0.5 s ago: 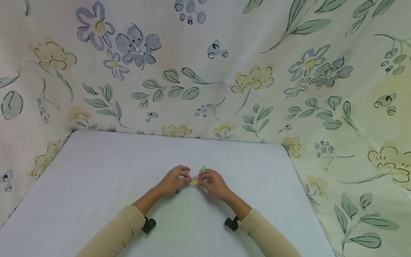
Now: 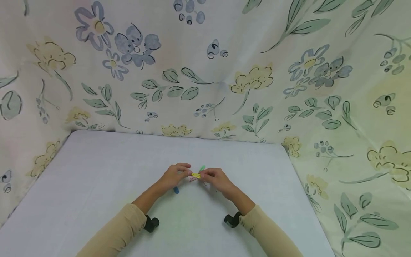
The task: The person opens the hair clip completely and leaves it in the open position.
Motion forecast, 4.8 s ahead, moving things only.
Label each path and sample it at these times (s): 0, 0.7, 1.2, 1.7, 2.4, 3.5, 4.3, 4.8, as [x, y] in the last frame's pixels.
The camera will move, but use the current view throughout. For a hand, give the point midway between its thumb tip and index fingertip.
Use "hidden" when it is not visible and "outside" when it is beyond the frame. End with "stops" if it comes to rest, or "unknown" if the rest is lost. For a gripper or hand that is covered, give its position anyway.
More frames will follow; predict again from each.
left hand: [191, 174] [190, 173] [192, 170] [192, 168] [189, 170] [186, 172] [173, 185] [171, 187]
right hand: [199, 177] [199, 172] [199, 171] [200, 169] [199, 167] [195, 169] [182, 185] [177, 192]

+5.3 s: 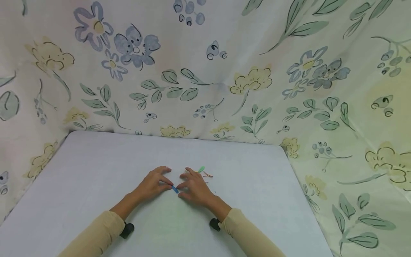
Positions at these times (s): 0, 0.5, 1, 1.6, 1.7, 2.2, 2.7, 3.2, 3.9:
blue hair clip: [175, 189] [176, 187] [180, 180] [184, 173] [184, 173] [186, 173] [186, 174] [187, 174] [192, 182]
left hand: [170, 188] [171, 186] [175, 181] [179, 173] [179, 174] [180, 173] [180, 175] [182, 175] [187, 184]
right hand: [176, 193] [177, 190] [183, 182] [188, 176] [188, 176] [190, 175] [190, 176] [192, 175] [197, 182]

